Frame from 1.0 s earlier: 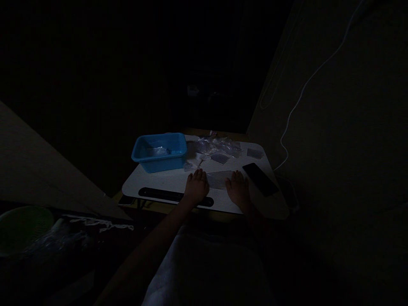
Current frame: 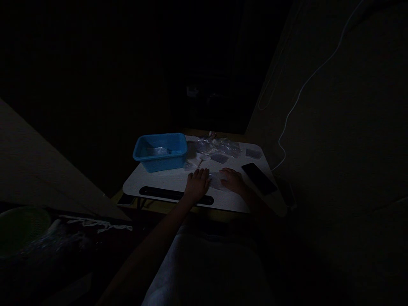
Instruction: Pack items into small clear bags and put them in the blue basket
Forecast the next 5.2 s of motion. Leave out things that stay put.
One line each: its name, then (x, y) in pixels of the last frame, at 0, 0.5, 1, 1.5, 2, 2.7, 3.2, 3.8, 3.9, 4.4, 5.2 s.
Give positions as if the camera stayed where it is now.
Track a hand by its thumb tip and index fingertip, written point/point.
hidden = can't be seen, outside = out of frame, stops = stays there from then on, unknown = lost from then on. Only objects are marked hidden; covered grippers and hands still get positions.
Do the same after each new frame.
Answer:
left hand: (209, 179)/(208, 170) (209, 183)/(209, 171) (209, 177)/(207, 180) (212, 171)/(209, 174) (213, 175)/(210, 179) (210, 176)/(209, 178) (207, 178)/(211, 178) (203, 173)/(206, 167) (205, 175)/(208, 169) (213, 185)/(214, 174) (214, 186)/(214, 175)
right hand: (223, 180)/(219, 171) (221, 184)/(223, 183) (219, 175)/(222, 177) (221, 176)/(221, 177) (222, 176)/(221, 179) (224, 179)/(224, 181) (226, 177)/(222, 174) (227, 180)/(227, 168) (228, 180)/(226, 169) (215, 185)/(214, 172) (213, 187)/(211, 176)

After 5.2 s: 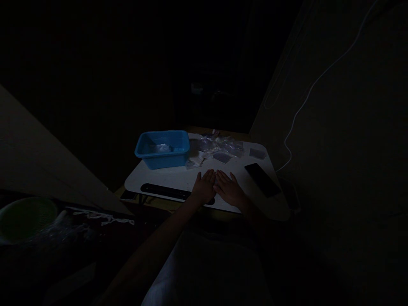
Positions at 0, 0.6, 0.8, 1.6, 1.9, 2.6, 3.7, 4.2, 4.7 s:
right hand: (214, 187)/(213, 175) (214, 186)/(214, 175) (214, 186)/(214, 175) (213, 186)/(213, 175) (213, 186)/(213, 175) (213, 186)/(213, 176) (229, 180)/(228, 168) (226, 175)/(226, 178) unknown

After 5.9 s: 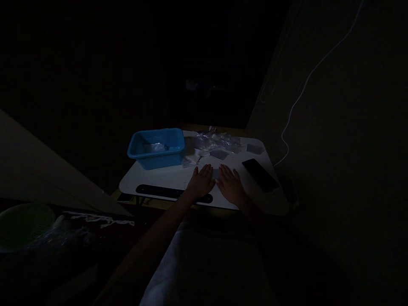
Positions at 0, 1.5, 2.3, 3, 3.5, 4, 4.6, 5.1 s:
left hand: (214, 180)/(213, 169) (218, 188)/(218, 173) (219, 188)/(219, 173) (219, 188)/(218, 173) (212, 180)/(211, 169) (211, 179)/(210, 168) (211, 178)/(210, 167) (216, 182)/(219, 170)
right hand: (216, 180)/(217, 169) (214, 181)/(216, 171) (215, 181)/(217, 171) (214, 181)/(217, 171) (214, 181)/(217, 170) (213, 182)/(218, 169) (229, 179)/(231, 164) (217, 181)/(218, 169)

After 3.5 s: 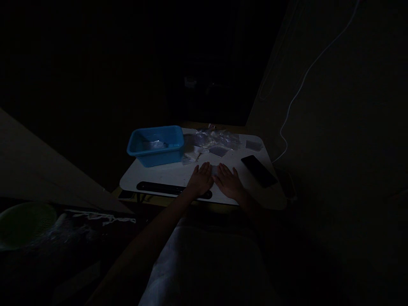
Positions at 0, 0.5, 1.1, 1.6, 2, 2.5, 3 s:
right hand: (214, 178)/(216, 167) (213, 179)/(218, 166) (229, 175)/(230, 161) (216, 178)/(217, 166) (215, 179)/(215, 168) stops

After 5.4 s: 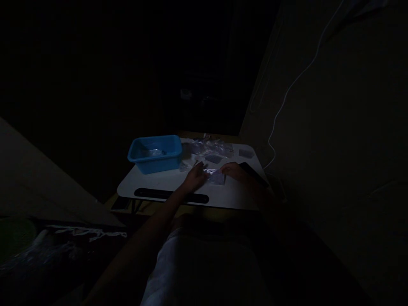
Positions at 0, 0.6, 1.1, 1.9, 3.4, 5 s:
small clear plastic bag: (215, 176) (214, 181) (216, 183) stops
left hand: (206, 173)/(206, 163) (204, 184)/(205, 184) (212, 191)/(216, 180) (213, 194)/(215, 182) (211, 188)/(210, 178) (210, 189)/(210, 178)
right hand: (221, 171)/(220, 172) (225, 186)/(220, 185) (214, 191)/(214, 180) (212, 193)/(215, 182) (222, 174)/(220, 174) (219, 177)/(220, 179)

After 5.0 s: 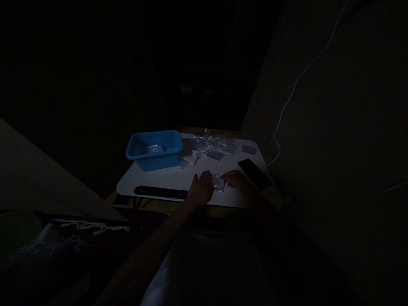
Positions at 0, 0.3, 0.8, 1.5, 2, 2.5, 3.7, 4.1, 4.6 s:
small clear plastic bag: (216, 183) (218, 181) (212, 178) (210, 187) (214, 187) (213, 183) (209, 172) (209, 170) (203, 158)
left hand: (212, 186)/(212, 175) (211, 181)/(211, 171) (209, 179)/(205, 182) (209, 178)/(207, 180) (208, 179)/(208, 180) (205, 178)/(204, 181) (202, 172)/(202, 172) (195, 168)/(199, 168) (157, 148)/(159, 141)
right hand: (221, 174)/(222, 176) (220, 176)/(222, 178) (216, 175)/(218, 175) (212, 179)/(212, 180) (211, 178)/(213, 178) (214, 178)/(216, 179) (215, 171)/(218, 173) (217, 171)/(219, 172) (208, 158)/(213, 158)

